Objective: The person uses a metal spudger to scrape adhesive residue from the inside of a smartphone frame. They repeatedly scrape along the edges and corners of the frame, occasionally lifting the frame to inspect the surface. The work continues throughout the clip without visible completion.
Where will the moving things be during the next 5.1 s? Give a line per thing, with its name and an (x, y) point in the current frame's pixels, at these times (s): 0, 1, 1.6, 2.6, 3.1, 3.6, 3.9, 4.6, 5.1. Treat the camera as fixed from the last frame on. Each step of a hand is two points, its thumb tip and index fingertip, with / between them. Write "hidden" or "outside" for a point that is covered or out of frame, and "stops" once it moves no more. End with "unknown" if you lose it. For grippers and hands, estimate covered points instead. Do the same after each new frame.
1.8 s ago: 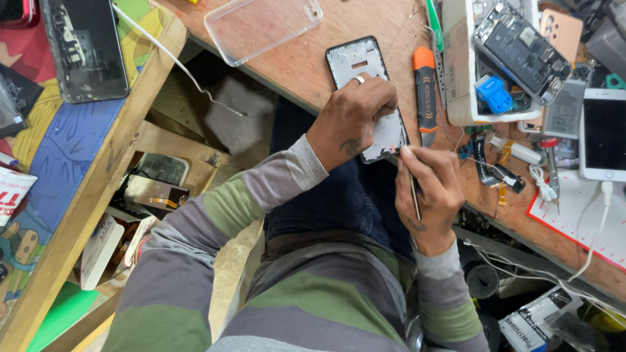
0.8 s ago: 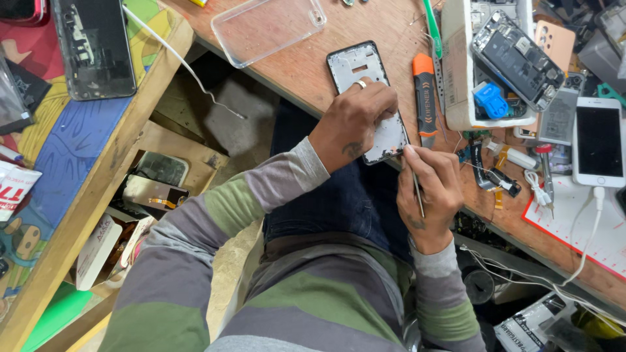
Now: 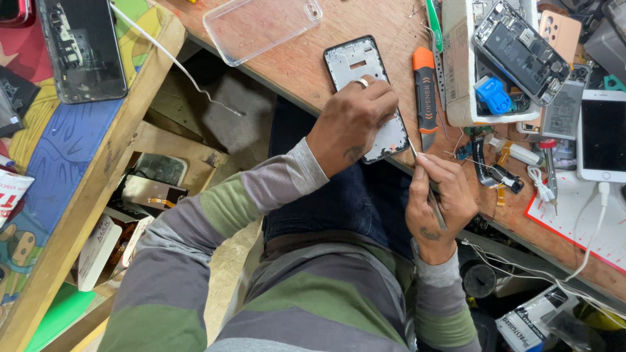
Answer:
metal spudger: (429, 188) (413, 143) (412, 150) (415, 171) (429, 157) (447, 189) (457, 189) (407, 128) (476, 199)
left hand: (389, 113)/(389, 109) (388, 112)/(387, 105) (387, 114)/(385, 106) (385, 113)/(383, 109) (388, 115)/(382, 108) (405, 157)/(401, 150) (375, 178)/(351, 174) (374, 175)/(373, 140) (379, 178)/(364, 146)
right hand: (421, 163)/(422, 157) (404, 128)/(404, 114) (401, 137)/(402, 122) (404, 149)/(404, 137) (417, 138)/(420, 125) (440, 183)/(435, 169) (448, 175)/(445, 165) (377, 148)/(385, 121) (438, 181)/(455, 179)

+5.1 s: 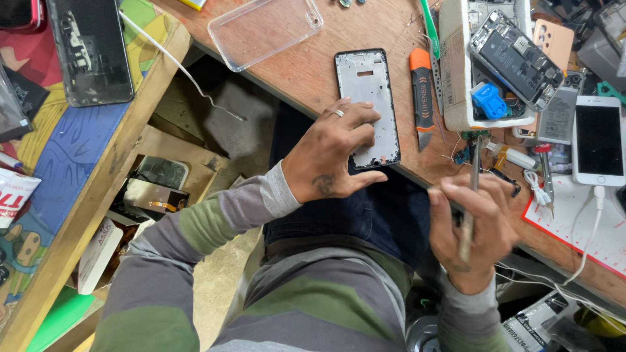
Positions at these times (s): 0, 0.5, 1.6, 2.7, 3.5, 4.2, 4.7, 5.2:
smartphone frame with silver plate: (368, 109) (337, 92) (378, 116) (374, 114) stops
metal spudger: (471, 200) (476, 195) (417, 183) (406, 157) (407, 159) (406, 155) (405, 154) (411, 170)
left hand: (377, 181)/(362, 150) (320, 101)/(305, 85) (387, 149)/(392, 108) (385, 153)/(388, 113) stops
right hand: (435, 183)/(451, 181) (461, 188)/(463, 176) (409, 173)/(413, 163) (399, 152)/(402, 138) (401, 152)/(403, 138) (399, 150)/(399, 135) (398, 147)/(399, 135) (403, 160)/(406, 151)

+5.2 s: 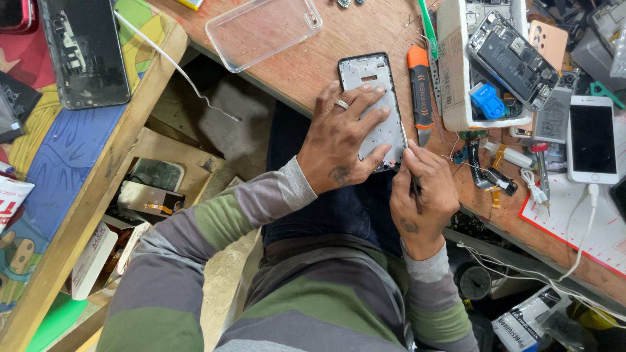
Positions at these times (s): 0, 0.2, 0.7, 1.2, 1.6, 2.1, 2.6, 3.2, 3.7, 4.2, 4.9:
metal spudger: (412, 169) (410, 161) (409, 138) (410, 138) (412, 149) (416, 149) (412, 158) (407, 148) (409, 129) (411, 136) (408, 137)
right hand: (403, 159)/(407, 150) (402, 157)/(404, 145) (403, 131)/(406, 121) (402, 131)/(404, 121) (406, 138)/(409, 127) (410, 137)/(413, 128) (405, 152)/(407, 141) (399, 142)/(402, 129) (401, 126)/(404, 111) (404, 129)/(407, 119) (401, 132)/(403, 122)

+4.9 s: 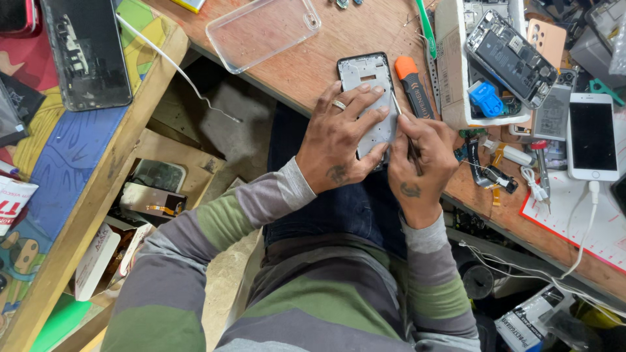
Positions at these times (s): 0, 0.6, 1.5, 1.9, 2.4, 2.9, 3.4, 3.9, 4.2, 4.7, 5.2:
metal spudger: (407, 134) (407, 134) (409, 141) (411, 126) (421, 139) (415, 136) (411, 132) (409, 125) (412, 132) (415, 132) (410, 136)
left hand: (382, 148)/(384, 110) (382, 146)/(385, 108) (382, 147)/(384, 110) (382, 146)/(385, 111) (394, 92)/(393, 80) (390, 80)/(386, 73) (392, 73)/(385, 70) stops
right hand: (400, 129)/(402, 119) (399, 126)/(402, 115) (402, 135)/(403, 121) (406, 120)/(409, 111) (416, 131)/(418, 122) (409, 129)/(413, 121) (405, 126)/(407, 117) (402, 121)/(408, 111) (407, 127)/(409, 117) (408, 122)/(409, 114) (406, 128)/(407, 116)

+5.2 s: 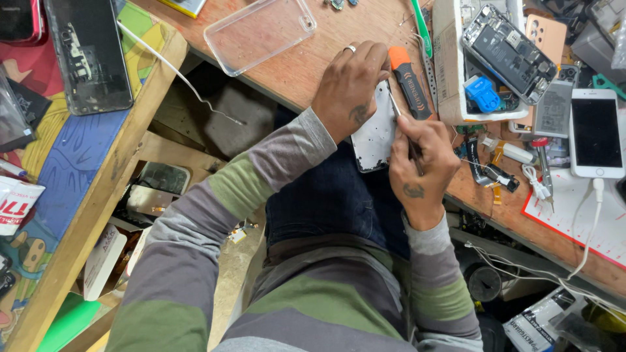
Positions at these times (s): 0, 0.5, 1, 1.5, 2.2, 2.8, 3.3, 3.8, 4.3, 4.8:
metal spudger: (406, 134) (402, 136) (401, 138) (401, 140) (397, 114) (392, 103) (398, 102) (399, 116) (398, 115) (416, 120)
left hand: (383, 71)/(380, 66) (383, 74)/(381, 69) (384, 73)/(381, 65) (366, 80)/(383, 64) (365, 83)/(380, 58) (367, 82)/(378, 54) (364, 87)/(381, 57) (364, 83)/(382, 59) (366, 81)/(382, 56) (384, 79)/(386, 59)
right hand: (401, 126)/(402, 114) (396, 132)/(397, 120) (397, 134)/(397, 122) (399, 132)/(398, 124) (395, 118)/(396, 110) (387, 98)/(388, 93) (393, 98)/(395, 89) (393, 110)/(395, 102) (394, 110)/(394, 101) (406, 111)/(412, 99)

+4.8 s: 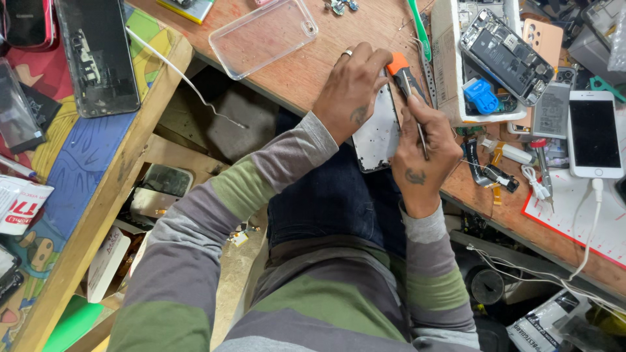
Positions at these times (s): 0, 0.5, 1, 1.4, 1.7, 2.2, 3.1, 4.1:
metal spudger: (417, 117) (419, 119) (413, 120) (413, 119) (414, 120) (428, 133) (423, 151) (404, 117)
left hand: (385, 79)/(387, 60) (385, 73)/(382, 66) (382, 68)/(379, 62) (389, 74)/(382, 68) (382, 74)/(379, 61) (367, 79)/(351, 87) (348, 142)/(339, 134) (384, 123)/(378, 48)
right hand: (406, 109)/(413, 97) (411, 111)/(417, 98) (405, 113)/(410, 101) (404, 113)/(409, 101) (405, 113)/(410, 101) (427, 122)/(425, 113) (414, 144)/(417, 131) (400, 110)/(399, 94)

